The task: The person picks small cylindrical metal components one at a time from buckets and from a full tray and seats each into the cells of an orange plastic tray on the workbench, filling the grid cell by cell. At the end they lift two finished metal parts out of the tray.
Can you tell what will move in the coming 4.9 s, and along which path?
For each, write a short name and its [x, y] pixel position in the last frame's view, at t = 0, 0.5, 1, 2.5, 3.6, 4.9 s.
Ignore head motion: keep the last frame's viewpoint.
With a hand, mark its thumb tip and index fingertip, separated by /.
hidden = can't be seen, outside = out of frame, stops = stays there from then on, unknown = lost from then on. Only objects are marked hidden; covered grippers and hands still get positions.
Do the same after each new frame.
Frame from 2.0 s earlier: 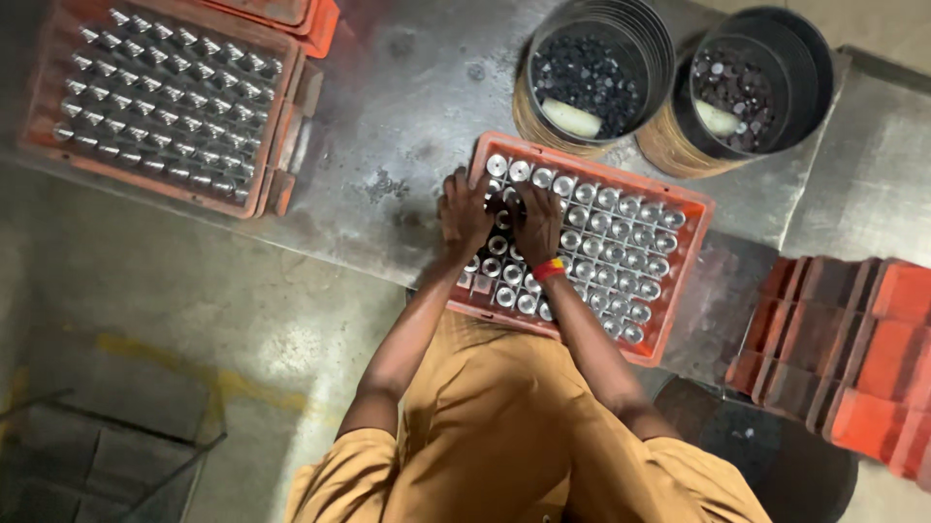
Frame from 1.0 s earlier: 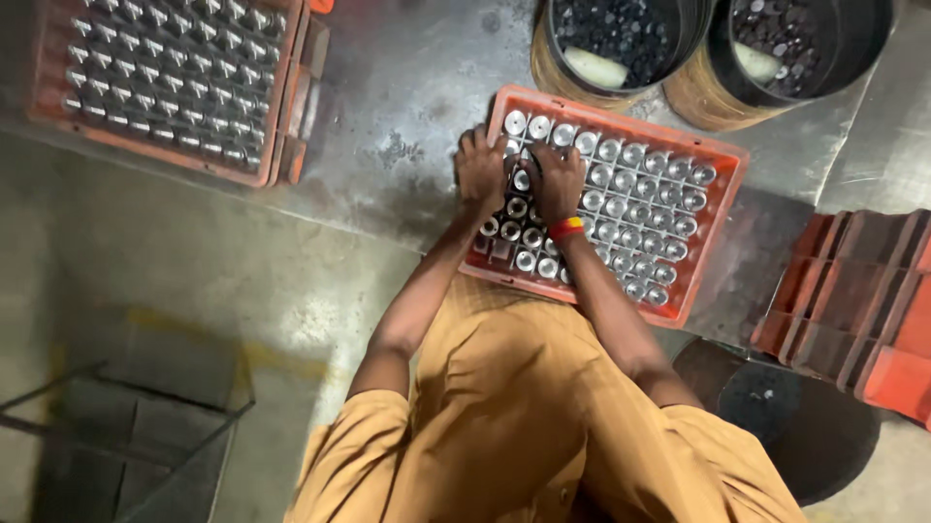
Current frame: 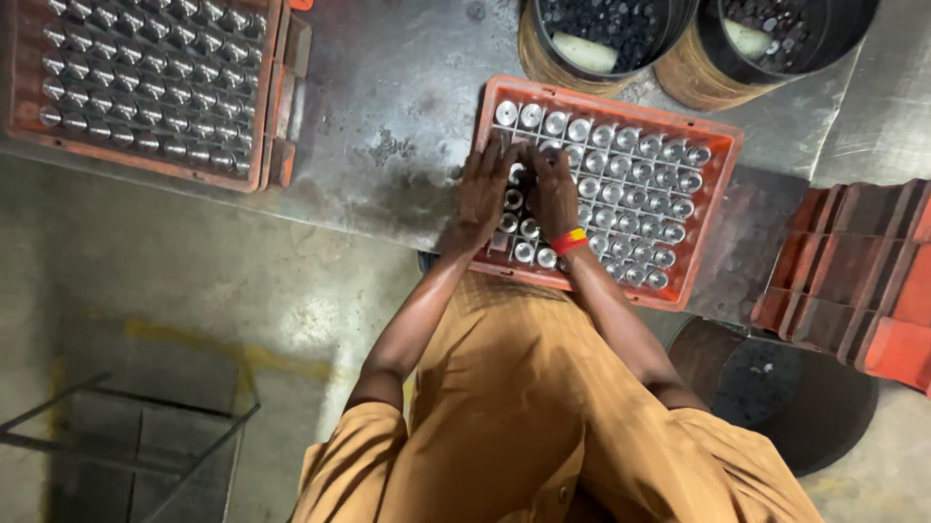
shiny metal cylinder: [512, 199] [512, 199] [512, 199] [550, 200] [513, 199] hidden
left hand: [498, 175]/[516, 142] [491, 185]/[493, 157] [501, 162]/[493, 137] [485, 182]/[484, 175] [488, 218]/[484, 200] [520, 163]/[521, 147]
right hand: [529, 176]/[531, 146] [529, 176]/[532, 154] [522, 177]/[528, 167] [570, 188]/[574, 174] [506, 234]/[506, 224] [552, 194]/[550, 180]

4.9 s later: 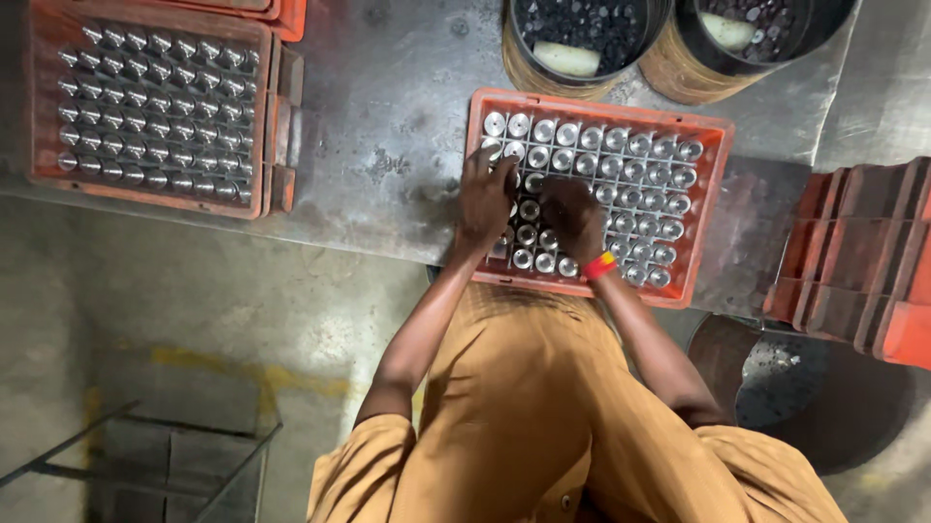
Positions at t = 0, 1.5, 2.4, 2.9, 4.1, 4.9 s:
shiny metal cylinder: [553, 214] [553, 214] [553, 214] [553, 214] [584, 226] [552, 215]
left hand: [514, 172]/[514, 156] [543, 156]/[530, 136] [517, 200]/[540, 163] [527, 193]/[524, 174] [516, 208]/[512, 199] [511, 247]/[518, 213]
right hand: [548, 199]/[544, 186] [549, 162]/[565, 153] [571, 185]/[570, 169] [582, 195]/[588, 187] [603, 215]/[609, 200] [549, 251]/[552, 235]

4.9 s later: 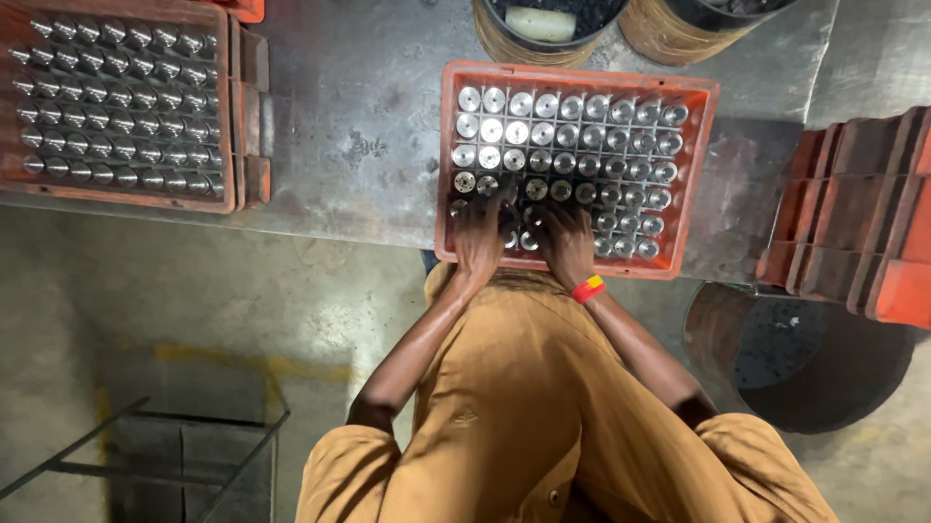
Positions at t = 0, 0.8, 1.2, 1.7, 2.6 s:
shiny metal cylinder: [534, 216] [571, 219] [536, 218] stops
left hand: [497, 225]/[502, 190] [489, 195]/[493, 194] [502, 241]/[519, 211] [503, 237]/[509, 232] [504, 241]/[508, 228]
right hand: [535, 227]/[538, 210] [582, 210]/[587, 194] [543, 241]/[545, 214] [531, 249]/[528, 237] [549, 241]/[542, 229]

